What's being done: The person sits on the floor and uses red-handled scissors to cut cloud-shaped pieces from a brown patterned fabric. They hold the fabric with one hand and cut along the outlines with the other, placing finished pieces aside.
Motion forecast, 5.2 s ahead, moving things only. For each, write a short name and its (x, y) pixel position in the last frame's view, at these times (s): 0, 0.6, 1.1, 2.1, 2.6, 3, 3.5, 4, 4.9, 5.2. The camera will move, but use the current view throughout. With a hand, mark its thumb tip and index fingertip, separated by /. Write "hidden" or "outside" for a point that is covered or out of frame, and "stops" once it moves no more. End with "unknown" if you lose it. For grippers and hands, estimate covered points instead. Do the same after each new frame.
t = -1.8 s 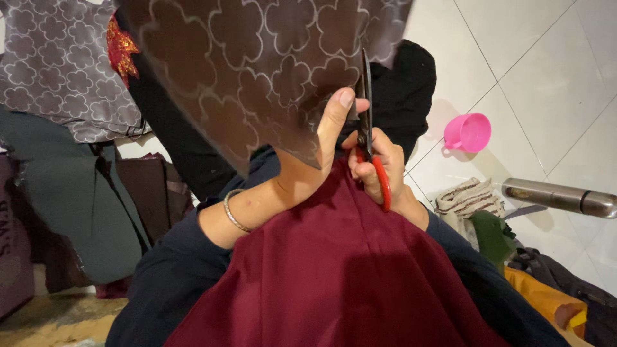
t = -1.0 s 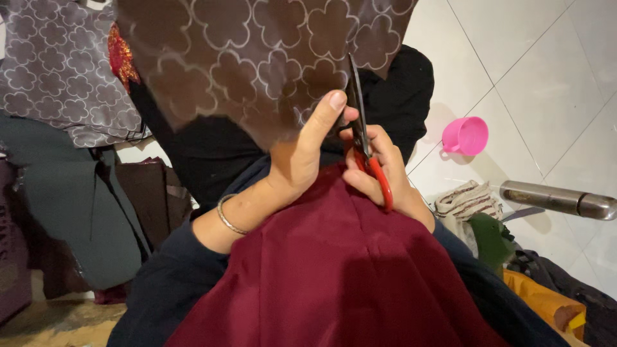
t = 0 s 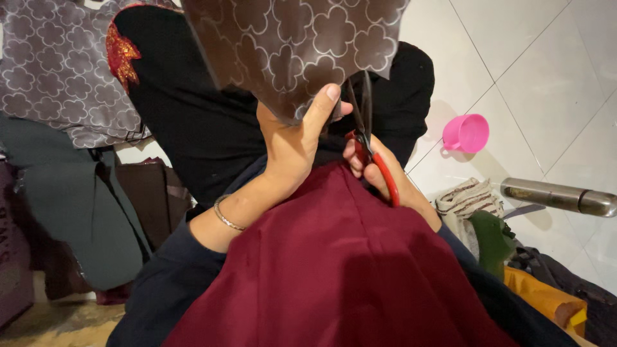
red-handled scissors: (365, 140) (367, 140) (369, 143) (366, 140) (365, 142) (423, 118) (466, 75) (475, 81) (365, 152) (365, 152)
brown patterned fabric sheet: (294, 40) (296, 58) (291, 63) (280, 71) (279, 74) (274, 49) (332, 51) (348, 48) (291, 57) (289, 62)
left hand: (331, 89)/(330, 83) (345, 100)/(350, 102) (345, 106)/(360, 118) (345, 116)/(372, 127) (342, 120)/(368, 128) (269, 95)/(275, 58) (205, 108)/(301, 78) (346, 93)/(351, 101) (335, 97)/(337, 84) (338, 98)/(346, 89)
right hand: (369, 172)/(346, 148) (372, 174)/(355, 164) (372, 173)/(357, 168) (371, 171)/(354, 171) (372, 171)/(352, 170) (434, 154)/(383, 136) (401, 105)/(409, 68) (412, 104)/(426, 81) (366, 190)/(357, 167) (365, 190)/(358, 169)

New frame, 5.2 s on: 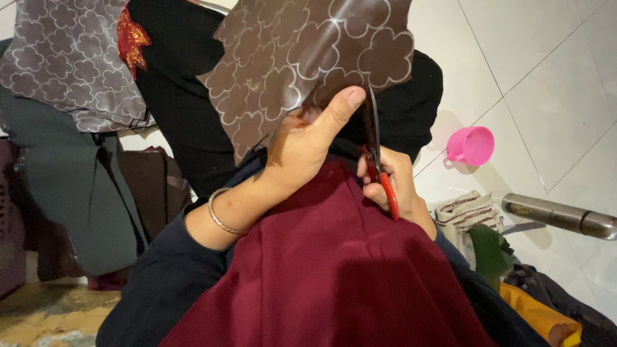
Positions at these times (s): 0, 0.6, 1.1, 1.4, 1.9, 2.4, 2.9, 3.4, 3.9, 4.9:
red-handled scissors: (373, 156) (373, 155) (375, 153) (373, 150) (371, 150) (373, 148) (372, 147) (372, 146) (378, 146) (392, 145)
brown patterned fabric sheet: (305, 58) (301, 62) (304, 63) (309, 61) (303, 62) (303, 65) (306, 65) (306, 61) (314, 57) (334, 59)
left hand: (353, 99)/(361, 90) (353, 102)/(364, 96) (356, 107)/(367, 107) (357, 101)/(362, 114) (352, 99)/(361, 106) (357, 101)/(363, 121) (358, 103)/(366, 127) (356, 104)/(362, 123) (358, 107)/(365, 103) (364, 115)/(360, 88)
right hand: (371, 195)/(364, 173) (374, 196)/(364, 171) (372, 192)/(363, 169) (372, 188)/(361, 168) (373, 187)/(360, 171) (380, 188)/(363, 166) (377, 185)/(363, 170) (377, 182)/(365, 169) (381, 179)/(375, 166) (400, 179)/(397, 166)

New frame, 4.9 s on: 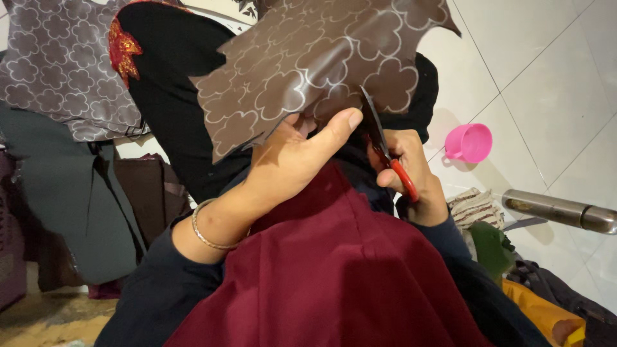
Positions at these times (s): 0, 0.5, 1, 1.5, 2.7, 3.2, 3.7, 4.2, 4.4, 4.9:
red-handled scissors: (382, 148) (388, 150) (377, 155) (377, 153) (382, 153) (393, 159) (394, 161) (387, 158) (395, 156) (407, 157)
brown patterned fabric sheet: (318, 66) (320, 59) (327, 65) (328, 62) (359, 56) (363, 61) (363, 71) (348, 61) (350, 62) (359, 70)
left hand: (350, 121)/(346, 93) (346, 120)/(333, 107) (350, 110)/(335, 117) (349, 114)/(334, 118) (363, 110)/(355, 94) (366, 121)/(362, 109) (366, 120)/(363, 114) (362, 112)/(360, 107) (365, 118)/(359, 109) (372, 126)/(369, 113)
right hand: (390, 183)/(389, 169) (397, 184)/(395, 174) (377, 189)/(374, 176) (386, 187)/(382, 180) (377, 183)/(382, 181) (400, 194)/(397, 185) (406, 194)/(391, 185) (389, 192)/(382, 180) (404, 192)/(396, 176) (418, 188)/(417, 176)

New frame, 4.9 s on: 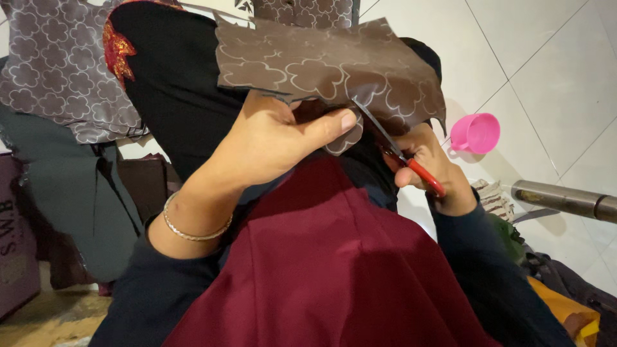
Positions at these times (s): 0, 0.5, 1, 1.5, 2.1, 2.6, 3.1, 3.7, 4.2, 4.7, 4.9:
red-handled scissors: (396, 151) (408, 146) (410, 145) (401, 148) (403, 150) (400, 148) (398, 146) (396, 143) (397, 133) (421, 107) (440, 102)
brown patterned fabric sheet: (333, 66) (337, 69) (332, 63) (330, 56) (331, 62) (333, 57) (343, 58) (348, 62) (357, 60) (250, 75) (250, 75)
small brown cloud-shaped cutout: hidden hidden hidden hidden hidden hidden hidden hidden (325, 110) (366, 90) (368, 99)
left hand: (348, 122)/(347, 109) (351, 127)/(345, 109) (349, 130)/(346, 112) (343, 121)/(335, 102) (338, 129)/(331, 108) (336, 122)/(334, 99) (337, 123)/(342, 93) (342, 126)/(342, 104) (330, 113)/(341, 84) (352, 90)/(345, 80) (354, 99)/(348, 91)
right hand: (405, 183)/(409, 170) (420, 180)/(413, 156) (425, 181)/(425, 161) (413, 184)/(414, 171) (414, 186)/(419, 172) (406, 182)/(419, 172) (406, 179)/(417, 169) (401, 178)/(414, 168) (405, 173)/(412, 161) (374, 139)/(387, 116) (375, 126)/(392, 116)

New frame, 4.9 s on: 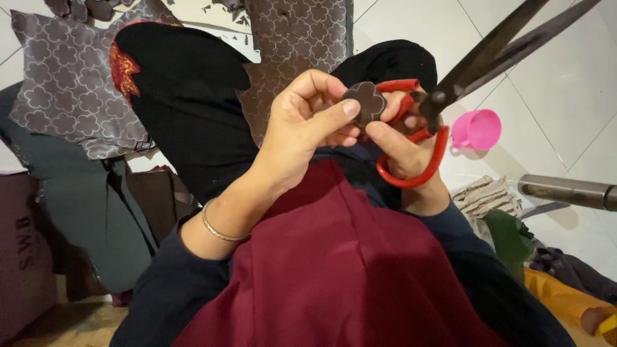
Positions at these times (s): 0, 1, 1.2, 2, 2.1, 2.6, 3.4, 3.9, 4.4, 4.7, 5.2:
red-handled scissors: (434, 102) (447, 88) (417, 88) (352, 133) (352, 133) (351, 135) (350, 136) (350, 136) (359, 138) (369, 142) (367, 144)
small brown cloud-shaped cutout: (363, 103) (339, 118) (320, 98) (317, 98) (317, 99) (317, 103) (315, 106) (314, 107) (312, 109) (313, 110) (308, 106)
left hand: (350, 104)/(344, 96) (339, 129)/(351, 105) (329, 106)/(322, 92) (327, 107)/(314, 89) (328, 108)/(315, 91) (327, 111)/(314, 89) (326, 113)/(316, 86) (325, 115)/(317, 89) (326, 117)/(314, 97) (326, 120)/(314, 107) (325, 112)/(309, 98)
right hand: (372, 129)/(388, 118) (374, 116)/(390, 99) (393, 127)/(380, 90) (356, 171)/(326, 132) (356, 173)/(326, 134) (360, 172)/(332, 148) (359, 170)/(346, 164) (359, 166)/(350, 164) (374, 171)/(361, 163) (381, 172)/(370, 161) (379, 174)/(369, 161)

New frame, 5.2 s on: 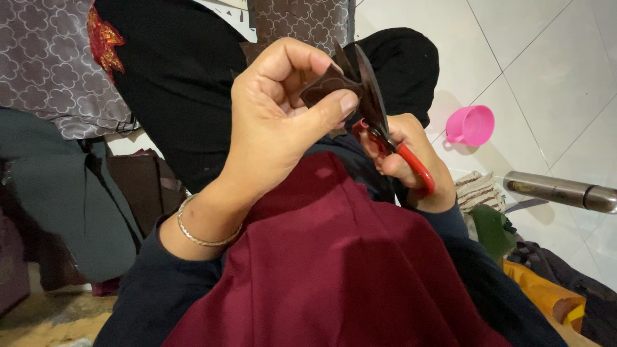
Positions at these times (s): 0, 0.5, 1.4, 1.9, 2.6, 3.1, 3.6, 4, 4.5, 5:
red-handled scissors: (383, 136) (385, 136) (382, 129) (380, 130) (384, 134) (384, 136) (384, 138) (385, 138) (383, 104) (376, 121)
small brown cloud-shaped cutout: (330, 90) (331, 89) (346, 89) (341, 86) (349, 101) (346, 109) (346, 113) (344, 113) (367, 59) (342, 76)
left hand: (348, 97)/(331, 80) (347, 100)/(321, 79) (355, 98)/(351, 82) (353, 93)/(346, 76) (362, 102)/(354, 100) (361, 111)/(350, 112) (360, 115)/(347, 116) (359, 115)/(341, 120) (370, 82)/(364, 64) (357, 83)/(347, 87)
right hand: (398, 169)/(380, 155) (401, 171)/(383, 155) (401, 166)/(359, 130) (401, 169)/(364, 149) (405, 175)/(367, 146) (404, 173)/(374, 150) (410, 174)/(376, 152) (408, 174)/(378, 153) (378, 148)/(361, 131) (393, 160)/(367, 148)

